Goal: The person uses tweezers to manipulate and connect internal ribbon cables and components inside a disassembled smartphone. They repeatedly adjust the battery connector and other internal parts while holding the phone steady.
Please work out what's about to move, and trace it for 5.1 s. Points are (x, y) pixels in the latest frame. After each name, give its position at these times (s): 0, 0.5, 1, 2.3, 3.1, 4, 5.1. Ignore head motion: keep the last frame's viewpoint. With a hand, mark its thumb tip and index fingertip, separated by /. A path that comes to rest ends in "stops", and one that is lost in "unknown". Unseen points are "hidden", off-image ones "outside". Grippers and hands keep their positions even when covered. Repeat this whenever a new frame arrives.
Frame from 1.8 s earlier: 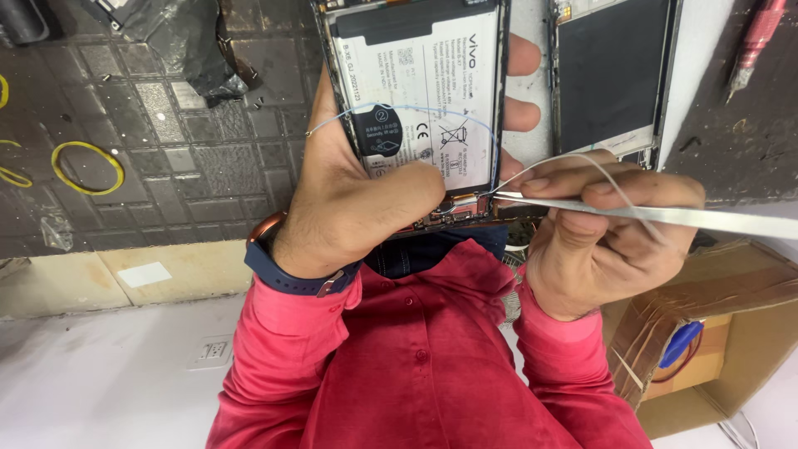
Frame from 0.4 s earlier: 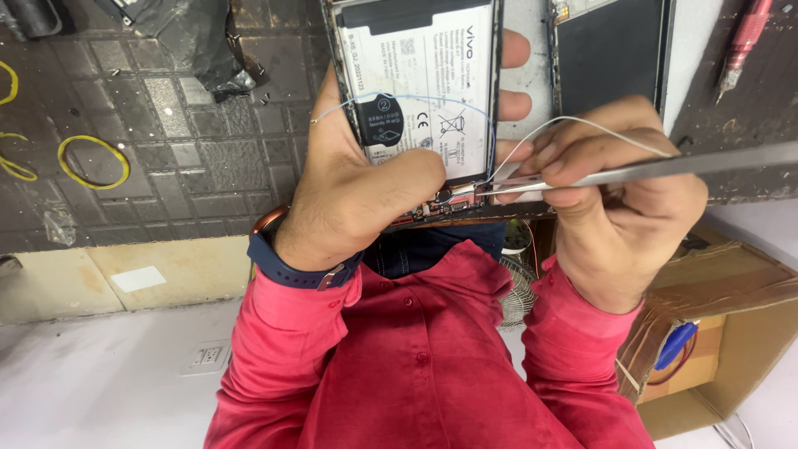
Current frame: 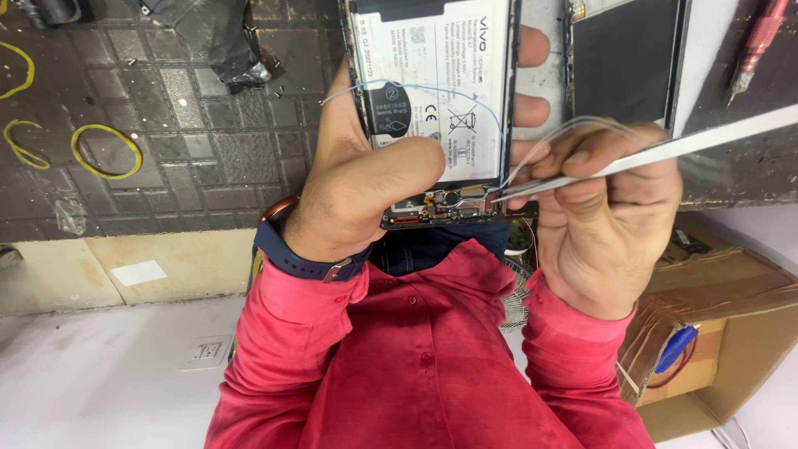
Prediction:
opened Vivo smartphone: (433, 69) (430, 65) (433, 64) (433, 62) (490, 31) (493, 41) (506, 62)
metal tweezers: (655, 153) (638, 170) (640, 205) (630, 169) (648, 174) (660, 156) (633, 236)
left hand: (431, 146)/(471, 14) (429, 136)/(461, 18) (431, 142)/(476, 1) (434, 131)/(469, 7) (470, 184)/outside (457, 163)/(489, 3) (466, 172)/(506, 21)
right hand: (580, 174)/(579, 174) (569, 191)/(576, 183) (558, 201)/(579, 190) (549, 189)/(568, 177) (574, 177)/(595, 168) (590, 174)/(599, 160) (550, 221)/(598, 216)

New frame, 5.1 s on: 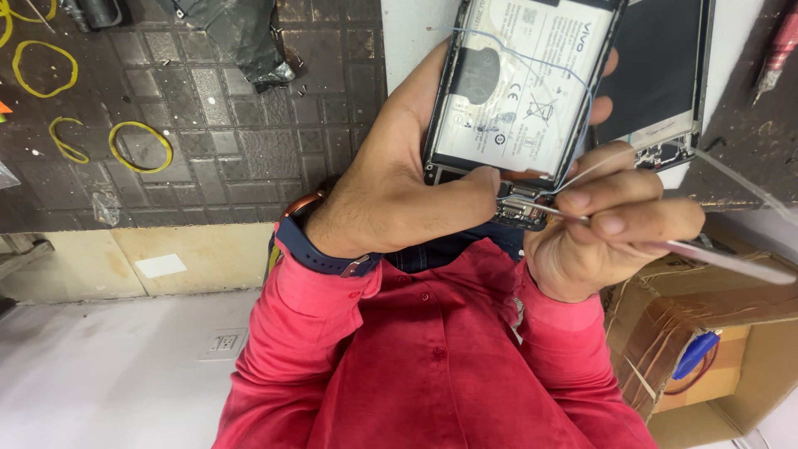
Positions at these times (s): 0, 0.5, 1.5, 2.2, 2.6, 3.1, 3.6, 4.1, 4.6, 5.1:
opened Vivo smartphone: (529, 69) (525, 71) (521, 65) (517, 62) (511, 65) (508, 64) (489, 62) (479, 28) (480, 31) (421, 24)
metal tweezers: (655, 242) (657, 232) (647, 203) (644, 170) (644, 180) (626, 166) hidden outside outside outside
left hand: (486, 177)/(530, 27) (496, 170)/(536, 28) (496, 155)/(529, 13) (517, 149)/(518, 27) (482, 172)/(505, 13) (469, 181)/(499, 17) (450, 161)/outside (442, 147)/(517, 31) (428, 89)/(533, 2) (408, 115)/outside
right hand: (569, 226)/(618, 222) (575, 224)/(616, 211) (587, 206)/(612, 192) (591, 189)/(607, 175) (580, 203)/(601, 186) (601, 191)/(618, 169) (742, 215)/(688, 199) outside outside outside

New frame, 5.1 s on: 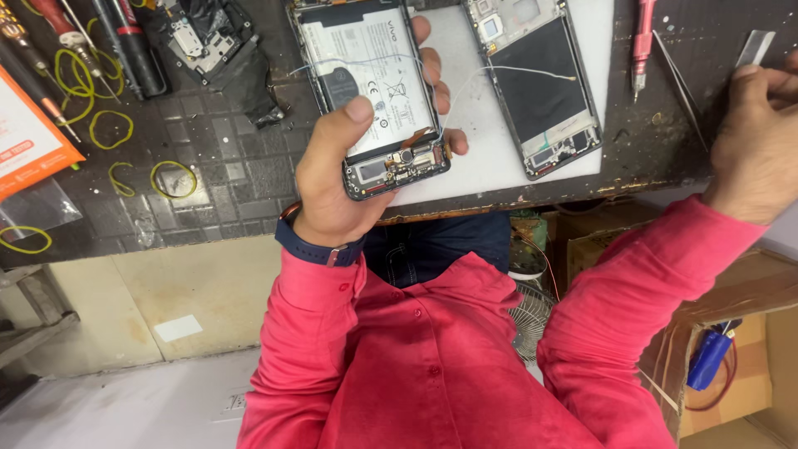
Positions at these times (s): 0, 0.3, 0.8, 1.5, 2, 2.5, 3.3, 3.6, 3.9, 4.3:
opened Vivo smartphone: (362, 65) (338, 82) (406, 116) (433, 129) (431, 127) (428, 137) (415, 131) (414, 131) (421, 135) (412, 160)
small razor blade: (753, 50) (711, 106) (618, 228) (548, 191) (542, 190) hidden hidden hidden hidden (731, 299)
left hand: (356, 112)/(416, 38) (345, 100)/(378, 66) (371, 74)/(441, 100) (401, 94)/(466, 128) (433, 136)/(470, 130) (409, 117)/(461, 142) (425, 136)/(458, 137) (429, 141)/(466, 142) (430, 150)/(470, 146) (474, 246)/(468, 151)
right hand: (750, 86)/(779, 65) (776, 82)/(774, 76) (632, 209)/(627, 205) (563, 158)/(591, 175) (540, 197)/(541, 199) (568, 187)/(552, 182) (556, 197)/(520, 177) (576, 178)/(512, 177) (561, 219)/(523, 196) (750, 313)/(691, 274)

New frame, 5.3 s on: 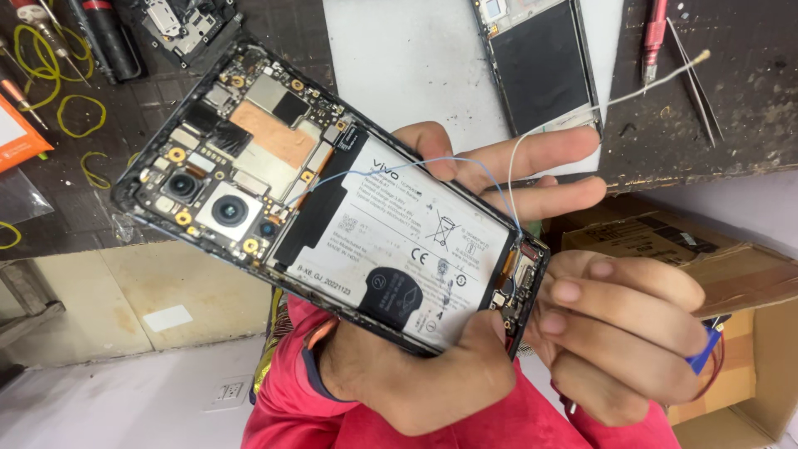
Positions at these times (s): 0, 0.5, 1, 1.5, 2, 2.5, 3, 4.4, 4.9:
opened Vivo smartphone: (355, 218) (355, 213) (410, 149) (394, 180) (411, 179) (412, 176) (419, 178) (400, 142) (429, 103)
small razor blade: (569, 402) (561, 416) outside (674, 373) (481, 249) hidden hidden (738, 90) (746, 17)
left hand: (452, 198)/(543, 154) (455, 143)/(510, 81) (318, 363)/(253, 125) (473, 123)/(332, 146) (492, 218)/(403, 187) (499, 205)/(410, 178) (508, 138)/(401, 140) (491, 92)/(281, 48) (454, 122)/outside
right hand: (508, 307)/(551, 333) (484, 336)/(541, 351) (438, 274)/(586, 366) (563, 220)/(617, 266) (543, 249)/(551, 225) (551, 254)/(515, 223) (542, 232)/(497, 200) (702, 119)/(730, 103) (737, 60)/(757, 22)

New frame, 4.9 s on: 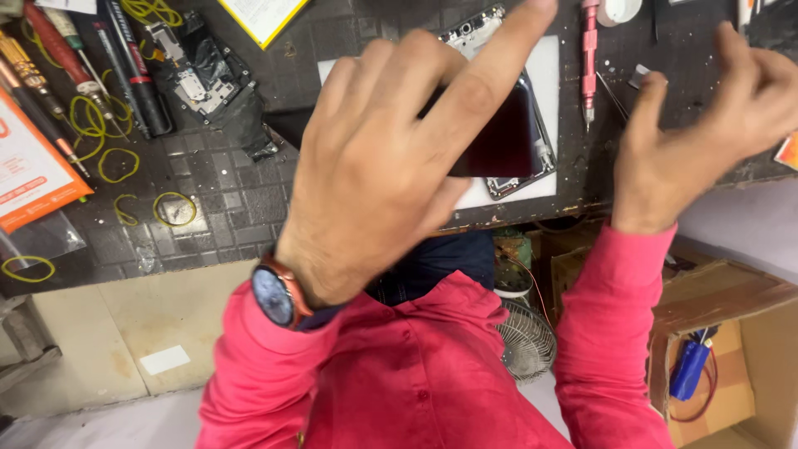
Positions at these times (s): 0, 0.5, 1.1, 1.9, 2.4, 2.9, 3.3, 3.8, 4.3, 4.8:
opened Vivo smartphone: (418, 131) (342, 137) (287, 145) (268, 126) (275, 119) (339, 135) (307, 155) (405, 155) (425, 153) (419, 181)
small SIM tray: hidden hidden (399, 157) (382, 132) (410, 79) (447, 6) outside outside hidden hidden
left hand: (437, 147)/(516, 32) (384, 176)/(447, 53) (335, 183)/(379, 56) (315, 163)/(347, 25) (326, 163)/(340, 2) (381, 164)/(354, 72) (426, 177)/(252, 127) (464, 168)/(414, 140) (466, 183)/(470, 125) (334, 157)/(426, 132)
right hand: (657, 98)/(664, 70) (458, 169)/(456, 152) (406, 171)/(407, 162) (396, 123)/(396, 129) outside outside (534, 104)/(547, 95) (469, 231)/(496, 217) (445, 213)/(487, 199) (427, 261)/(431, 274)

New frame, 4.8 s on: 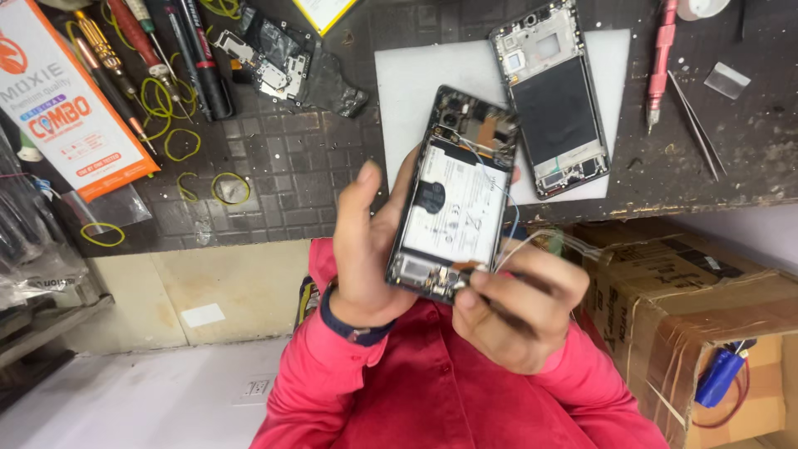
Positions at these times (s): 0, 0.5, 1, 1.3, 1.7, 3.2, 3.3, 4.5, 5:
opened Vivo smartphone: (454, 193) (460, 156) (405, 112) (401, 110) (404, 110) (415, 120) stops
small razor blade: (727, 81) (727, 81) (727, 81) (692, 86) hidden (459, 160) stops
left hand: (369, 168)/(464, 141) (424, 159)/(481, 82) (368, 110)/(408, 41) (376, 111)/(410, 51) (404, 118)/(415, 52) (414, 118)/(430, 59) (415, 117)/(431, 61) (426, 120)/(436, 77) (430, 123)/(439, 84)
right hand: (457, 272)/(462, 290) (478, 291)/(554, 286) (681, 134)/(699, 111) (703, 120)/(725, 98) (725, 116)/(744, 112) (501, 167)/(499, 163) (504, 172)/(498, 165) (493, 170)/(497, 167) (496, 167)/(495, 162)

